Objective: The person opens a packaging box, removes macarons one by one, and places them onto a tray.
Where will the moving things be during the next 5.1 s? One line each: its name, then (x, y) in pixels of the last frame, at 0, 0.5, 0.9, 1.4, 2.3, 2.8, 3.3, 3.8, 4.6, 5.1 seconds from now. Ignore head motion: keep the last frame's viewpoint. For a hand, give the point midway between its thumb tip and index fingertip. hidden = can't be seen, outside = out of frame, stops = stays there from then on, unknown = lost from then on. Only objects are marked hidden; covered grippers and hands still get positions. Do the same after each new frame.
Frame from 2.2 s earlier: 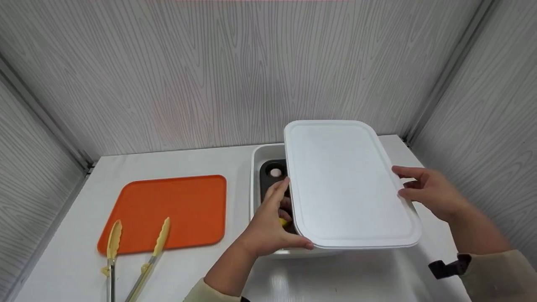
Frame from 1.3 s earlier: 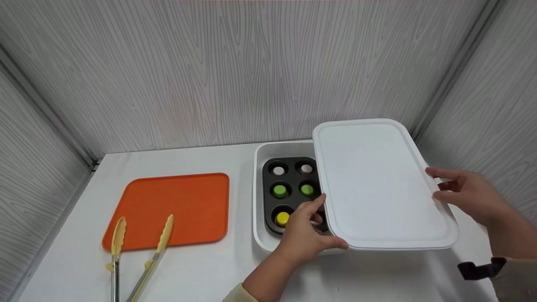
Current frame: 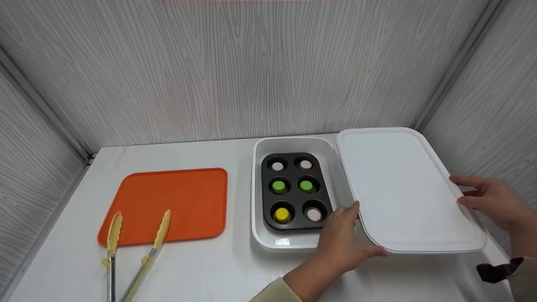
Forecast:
white plastic box lid: (404, 186) (412, 193) (412, 202) (411, 215) (408, 222) (410, 223) (408, 223) (405, 219) (388, 198) (391, 197)
left hand: (368, 222) (383, 229) (387, 239) (387, 257) (388, 272) (389, 276) (380, 279) (364, 273) (210, 223) (112, 240)
right hand: (447, 184) (455, 190) (454, 199) (448, 209) (450, 219) (451, 223) (424, 230) (411, 232) (393, 204) (370, 191)

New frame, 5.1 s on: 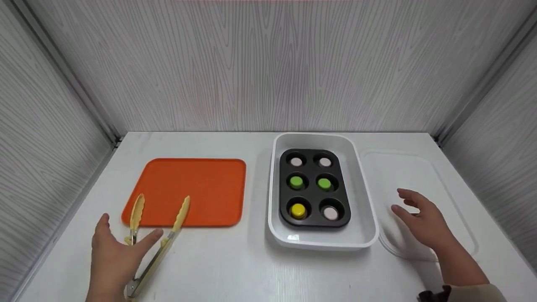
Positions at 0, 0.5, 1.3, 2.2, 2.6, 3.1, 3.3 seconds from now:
metal tongs with yellow tips: (149, 243) (150, 241) (149, 241) (190, 207) (214, 195) (244, 196) (253, 195)
left hand: (135, 220) (146, 240) (141, 249) (184, 207) (213, 197) (239, 193) (247, 188)
right hand: (392, 195) (391, 206) (372, 200) (363, 210) stops

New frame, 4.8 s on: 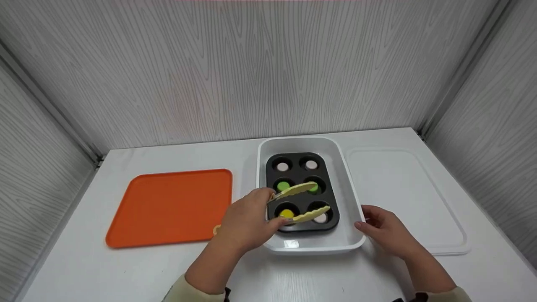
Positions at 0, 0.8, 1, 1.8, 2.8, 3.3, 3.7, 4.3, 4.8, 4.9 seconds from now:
metal tongs with yellow tips: (279, 210) (287, 215) (287, 215) (292, 213) stops
pale pink macaron: (320, 218) (320, 218) (320, 218) (320, 218) (320, 218) (320, 218) (320, 218) (320, 208) stops
left hand: (277, 204) (290, 213) (291, 212) (296, 212) stops

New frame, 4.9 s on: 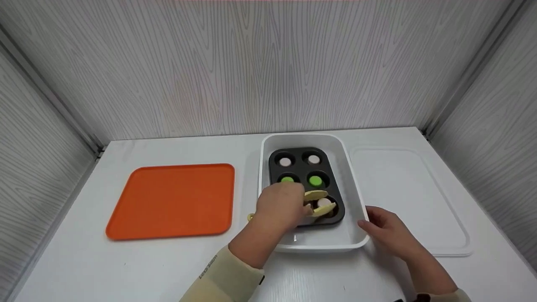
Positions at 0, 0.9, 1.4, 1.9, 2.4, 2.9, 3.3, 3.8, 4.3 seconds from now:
metal tongs with yellow tips: (297, 208) (276, 191) (246, 180) (212, 176) (195, 179) (193, 182) (193, 182) (193, 179) (196, 172)
pale pink macaron: (324, 203) (306, 183) (275, 171) (239, 166) (218, 168) (216, 172) stops
left hand: (300, 206) (277, 189) (247, 180) (215, 174) (196, 175) (195, 177) (194, 177) (195, 177) (198, 169)

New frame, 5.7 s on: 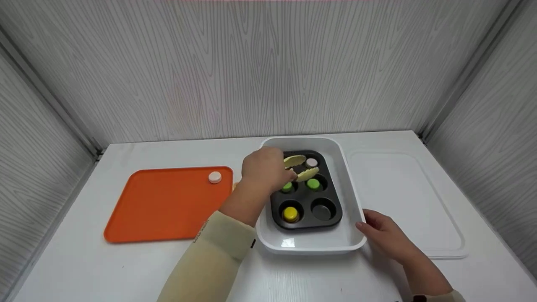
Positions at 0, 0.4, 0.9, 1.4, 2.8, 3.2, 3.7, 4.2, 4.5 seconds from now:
metal tongs with yellow tips: (284, 173) (294, 180) (295, 183) (299, 184) (297, 182) (301, 184) (299, 185) (295, 181) (289, 180)
left hand: (283, 169) (296, 176) (296, 177) (299, 179) (296, 177) (301, 178) (297, 180) (296, 176) (289, 174)

